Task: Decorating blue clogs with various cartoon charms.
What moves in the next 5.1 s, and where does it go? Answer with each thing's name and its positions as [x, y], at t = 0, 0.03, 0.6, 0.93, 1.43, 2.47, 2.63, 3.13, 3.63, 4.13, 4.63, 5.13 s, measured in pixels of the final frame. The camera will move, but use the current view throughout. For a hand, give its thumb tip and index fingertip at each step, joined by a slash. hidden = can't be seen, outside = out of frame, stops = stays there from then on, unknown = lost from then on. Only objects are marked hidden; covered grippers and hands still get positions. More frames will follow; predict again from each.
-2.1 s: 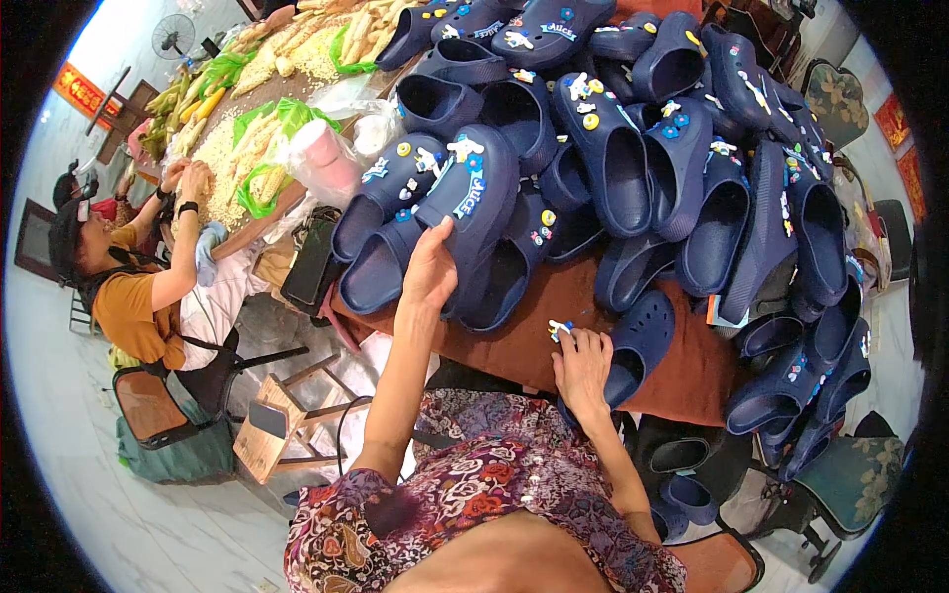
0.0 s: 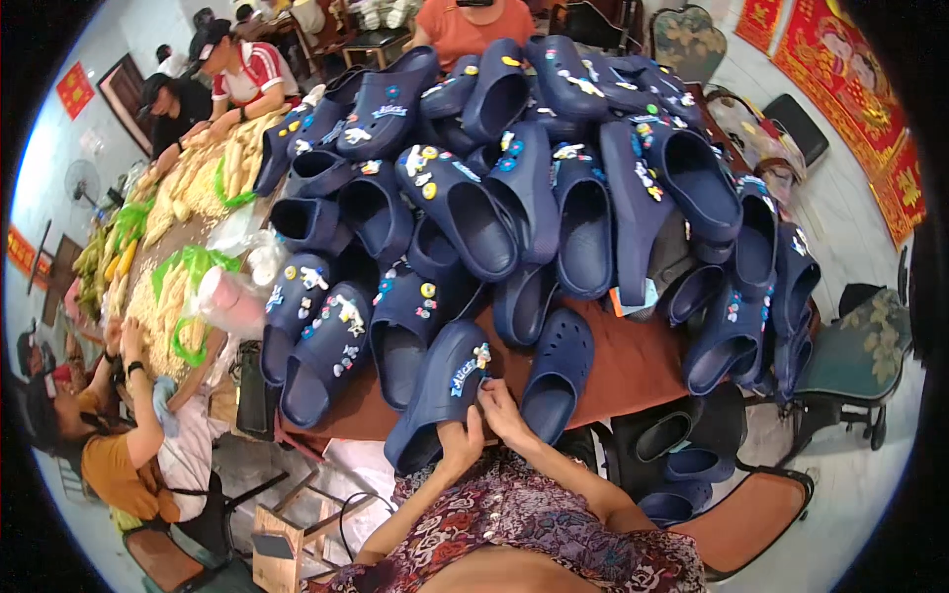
blue Alice lettering charm: [464, 377] [463, 375] [443, 386] [456, 374] [470, 376] [457, 379] [451, 379] [448, 382] [449, 384] [465, 389] [467, 385] [477, 381]
white cartoon dog charm with blue trim: [482, 356] [483, 355] [463, 360] [474, 349] [484, 353] [478, 355] [475, 356] [472, 360] [472, 364] [486, 367] stops
left hand: [474, 410]/[467, 392] [472, 409]/[468, 393] [457, 417]/[458, 403] [467, 406]/[461, 389] [479, 394]/[467, 380] [456, 398]/[447, 384] [449, 398]/[443, 384] [451, 400]/[445, 385] [424, 405]/[440, 394] [458, 414]/[456, 396] [445, 412]/[452, 397] [449, 410]/[453, 395]
right hand: [479, 392]/[482, 385] [479, 390]/[481, 386] [470, 392]/[476, 388] [478, 383]/[478, 381] [484, 384]/[475, 382] [482, 388]/[488, 375] [484, 386]/[482, 378] [486, 395]/[491, 374] [497, 391]/[495, 368] [455, 399]/[481, 388] [454, 396]/[482, 389] [468, 391]/[481, 389]

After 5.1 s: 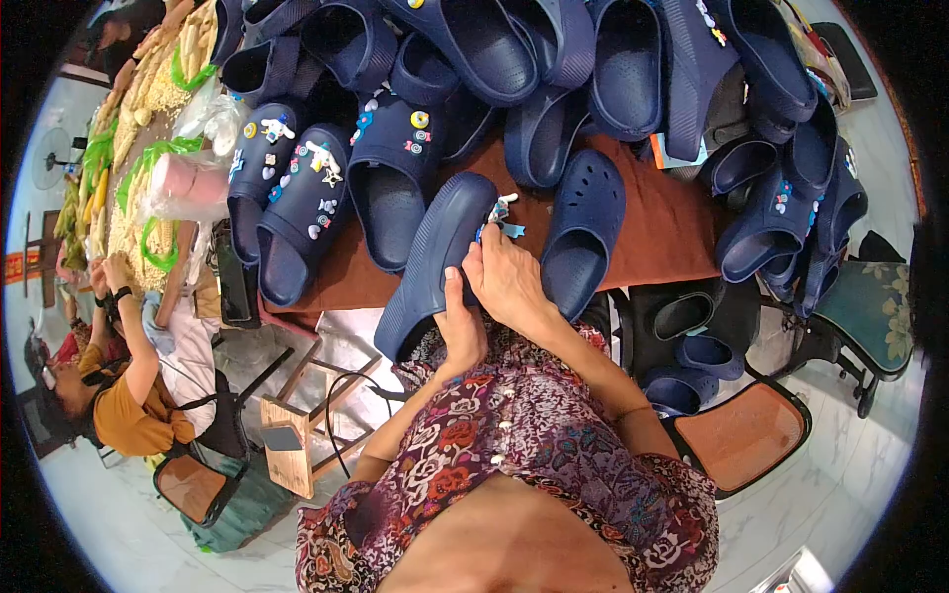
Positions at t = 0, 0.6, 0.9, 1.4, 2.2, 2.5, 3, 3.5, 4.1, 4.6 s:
navy clog (Alice design): [437, 262] [419, 264] [416, 267] [419, 268] [419, 266] [420, 262] [423, 269] [424, 262] [431, 236] [583, 223]
blue Alice lettering charm: [482, 233] [504, 223] [500, 215] hidden hidden hidden hidden hidden [504, 234] [504, 234]
white cartoon dog charm with blue trim: [498, 211] [482, 219] [476, 217] [482, 213] [498, 206] stops
blue flower charm: hidden hidden hidden hidden [481, 239] [480, 235] [487, 235] [500, 222] hidden hidden
left hand: [449, 270]/[454, 250] [420, 266]/[436, 247] [434, 273]/[440, 252] [460, 272]/[448, 253] [440, 274]/[434, 255] [439, 270]/[439, 254] [445, 273]/[447, 258] [423, 272]/[428, 254] [379, 279]/[402, 240] [457, 234]/[519, 203]
right hand: [472, 246]/[487, 243] [511, 232]/[518, 224] [511, 227]/[517, 222] [474, 226]/[495, 204] [502, 222]/[507, 204] [497, 228]/[512, 216] [481, 233]/[496, 235] [501, 224]/[507, 220] [468, 282]/[490, 223] [530, 326]/[600, 243]

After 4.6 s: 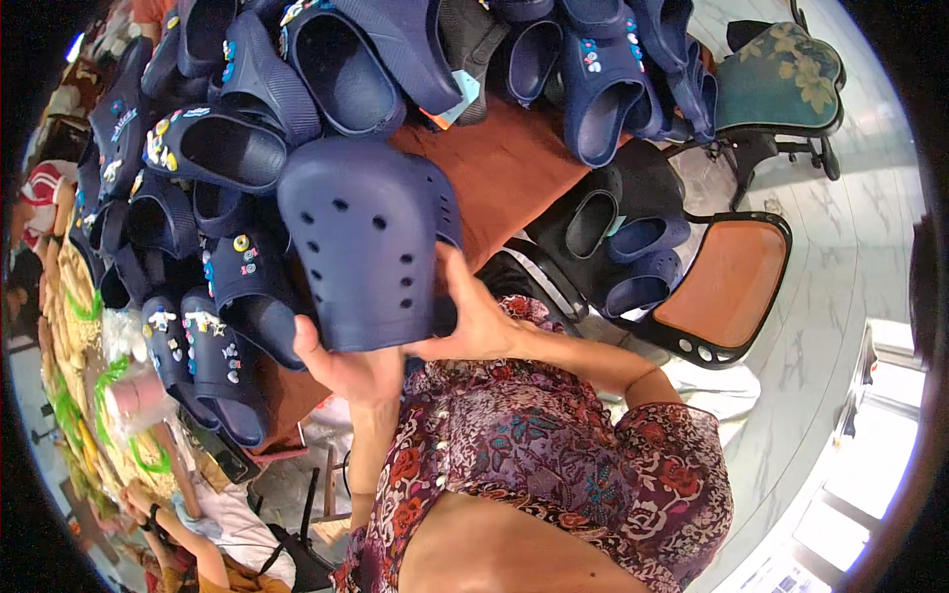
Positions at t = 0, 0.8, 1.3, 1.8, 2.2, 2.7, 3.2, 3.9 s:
navy clog (Alice design): [363, 249] [636, 218] [642, 215] [604, 233] stops
navy clog (assorted charm design): [252, 289] [252, 289] [252, 289] [252, 289] [244, 297] [249, 299] [269, 331] [315, 353]
small pink and blue charm: [248, 271] [248, 271] [248, 271] [248, 271] [248, 271] [252, 271] [290, 328] [343, 340]
round yellow charm: [240, 243] [240, 243] [240, 243] [240, 243] [238, 245] [243, 246] [277, 299] [311, 294]
white cartoon dog charm with star: hidden hidden hidden hidden hidden hidden [247, 269] [297, 280]
small white bunny charm: hidden hidden hidden hidden hidden hidden [233, 281] [285, 291]
small pale heart charm: hidden hidden hidden hidden hidden hidden [242, 300] [295, 310]
blue flower charm: [207, 274] [207, 274] [207, 274] [207, 274] [207, 273] [211, 273] [241, 321] [292, 333]
pink and blue candy charm: [211, 290] [211, 290] [211, 290] [211, 290] [211, 289] [215, 289] [246, 338] [298, 350]
left hand: [294, 325]/[330, 262] [417, 294]/[415, 268] [337, 308]/[330, 290] [269, 312]/[258, 302] [252, 292]/[258, 279] [230, 277]/[234, 255] [272, 330]/[280, 316] [326, 338]/[323, 328]
right hand: [410, 350]/[424, 238] [676, 230]/[669, 227] [650, 208]/[671, 209] [586, 188]/[585, 175] [317, 235]/[300, 223] [244, 217]/[231, 204] [258, 230]/[242, 211] [332, 311]/[350, 289]

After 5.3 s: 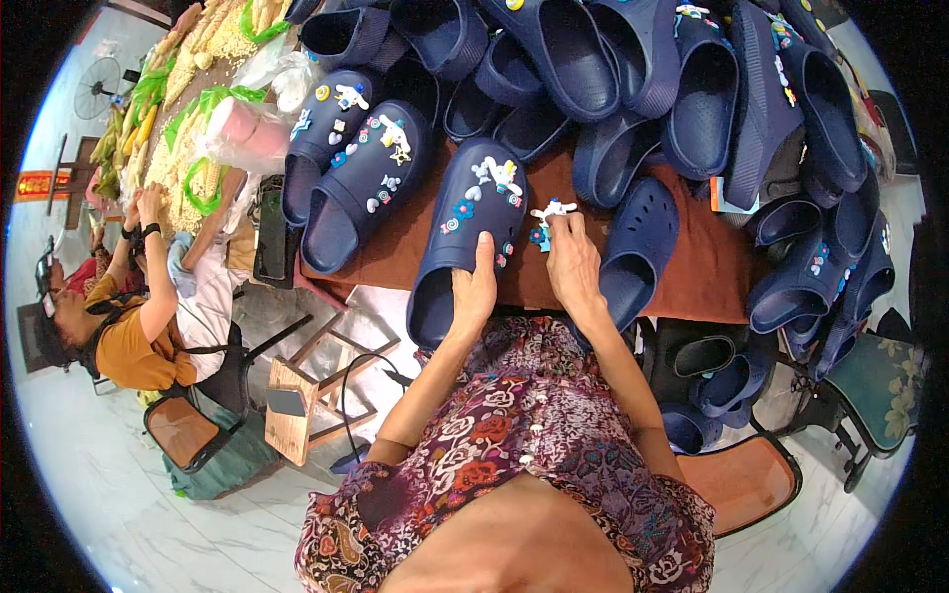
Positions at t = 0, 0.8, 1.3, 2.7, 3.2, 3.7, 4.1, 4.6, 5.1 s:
navy clog (assorted charm design): [466, 240] [466, 239] [461, 237] [468, 239] [467, 236] [462, 252] [471, 262] stops
small pink and blue charm: [501, 261] [509, 258] [550, 237] hidden hidden hidden hidden hidden hidden
round yellow charm: [517, 200] [524, 202] [513, 196] [517, 204] [515, 203] [522, 217] [541, 233] stops
white cartoon dog charm with star: [503, 176] [516, 179] [504, 173] [506, 179] [506, 180] [516, 198] [514, 206] [526, 212] [533, 208]
small white bunny charm: [483, 170] [500, 173] [485, 165] [487, 172] [486, 171] [495, 193] [494, 199] [508, 205] [516, 208]
small pale heart charm: [473, 193] [489, 193] [473, 186] [474, 189] [472, 191] [483, 213] [483, 220] [498, 228] [505, 228]
blue flower charm: [463, 209] [479, 208] [463, 200] [463, 203] [460, 203] [471, 229] [471, 236] [485, 243] [493, 243]
pink and blue candy charm: [449, 225] [464, 222] [448, 215] [445, 214] [445, 216] [454, 243] [457, 249] [473, 259] [480, 259]
left hand: [482, 233]/[477, 231] [490, 232]/[498, 246] [481, 235]/[483, 233] [467, 246]/[471, 236] [449, 220]/[469, 210] [467, 265]/[481, 238] [478, 273]/[488, 254] [498, 284]/[496, 268] [507, 286]/[504, 271]
right hand: [554, 234]/[556, 223] [518, 245]/[517, 258] [547, 245]/[556, 237] [547, 243]/[549, 239] [556, 228]/[566, 223] [513, 226]/[538, 229] [541, 239]/[549, 237] [551, 223]/[572, 212] [527, 223]/[547, 201]

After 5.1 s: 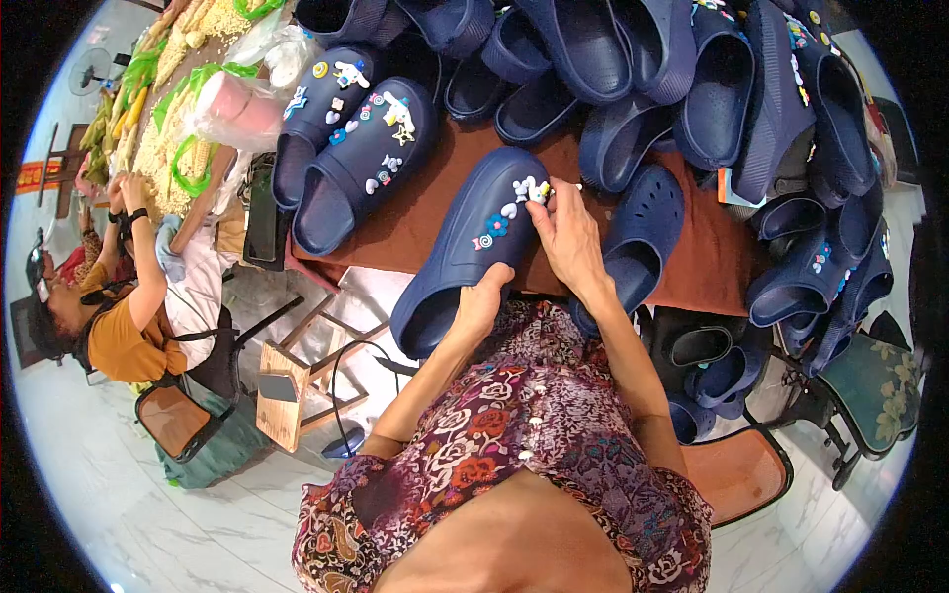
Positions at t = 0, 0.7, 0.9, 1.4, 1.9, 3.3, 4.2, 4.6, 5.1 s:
white cartoon dog charm with star: [538, 191] [564, 198] [561, 194] [575, 197] stops
small white bunny charm: [520, 190] [514, 189] [516, 187] [533, 196] [542, 201] hidden hidden hidden hidden
small pale heart charm: [509, 211] [500, 210] [503, 210] [516, 219] [528, 222] [535, 225] [570, 198] hidden hidden
blue flower charm: [497, 225] [488, 225] [492, 225] [505, 235] [516, 240] [526, 242] [511, 228] [506, 239] [509, 241]
pink and blue candy charm: [482, 242] [474, 241] [480, 243] [493, 254] [505, 257] [515, 258] [498, 245] [493, 257] [489, 261]
left hand: [509, 271]/[505, 255] [497, 265]/[493, 250] [504, 268]/[495, 247] [514, 278]/[507, 254] [521, 281]/[515, 258] [528, 279]/[525, 255] [522, 266]/[514, 243] [519, 263]/[506, 246] [506, 279]/[497, 253]
right hand: [532, 206]/[553, 184] [575, 207]/[583, 196] [564, 200]/[578, 198] [525, 201]/[544, 208] [536, 202]/[551, 210] [532, 224]/[548, 230] [568, 211]/[576, 207] [571, 212]/[579, 210] [499, 250]/[529, 242]

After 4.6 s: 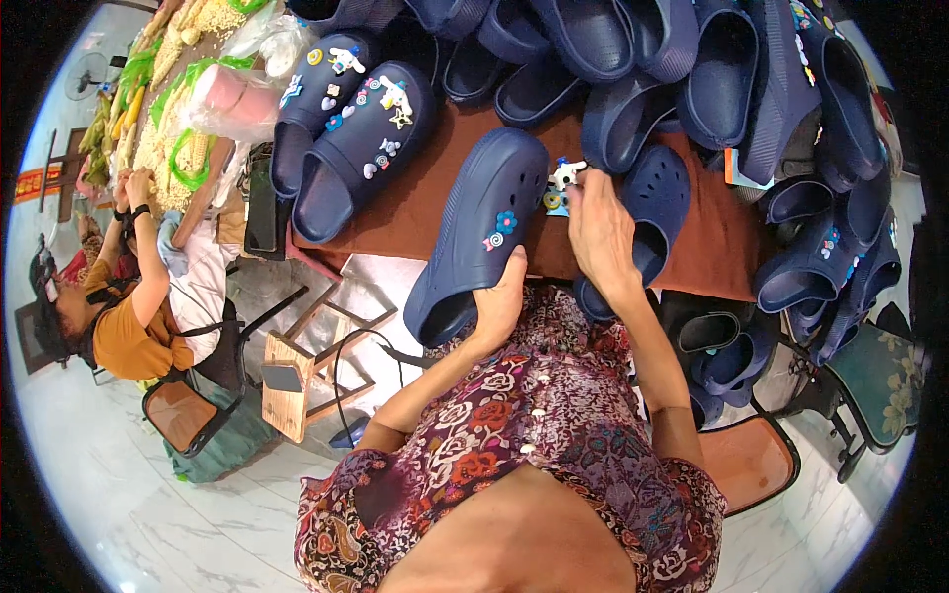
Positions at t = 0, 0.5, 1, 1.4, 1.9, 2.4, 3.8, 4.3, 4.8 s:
navy clog (assorted charm design): [476, 237] [478, 231] [471, 229] [475, 227] [486, 227] [471, 221] [472, 219] [477, 207] [609, 185]
blue flower charm: [506, 222] [508, 223] [519, 218] [568, 187] hidden hidden hidden hidden hidden
pink and blue candy charm: [492, 240] [488, 244] [493, 238] [470, 225] [494, 231] [505, 231] [550, 201] hidden hidden
left hand: [519, 247]/[506, 230] [506, 263]/[497, 236] [493, 250]/[488, 227] [474, 242]/[477, 221] [496, 250]/[494, 233] [500, 258]/[500, 241] [500, 243]/[495, 221] [458, 235]/[464, 212] [548, 273]/[569, 219]
right hand: [571, 193]/[580, 191] [498, 232]/[529, 224] [515, 221]/[532, 221] [566, 194]/[579, 184] [527, 217]/[558, 212] [495, 237]/[521, 230] [554, 206]/[554, 207] [536, 228]/[561, 189] [562, 282]/[632, 229]

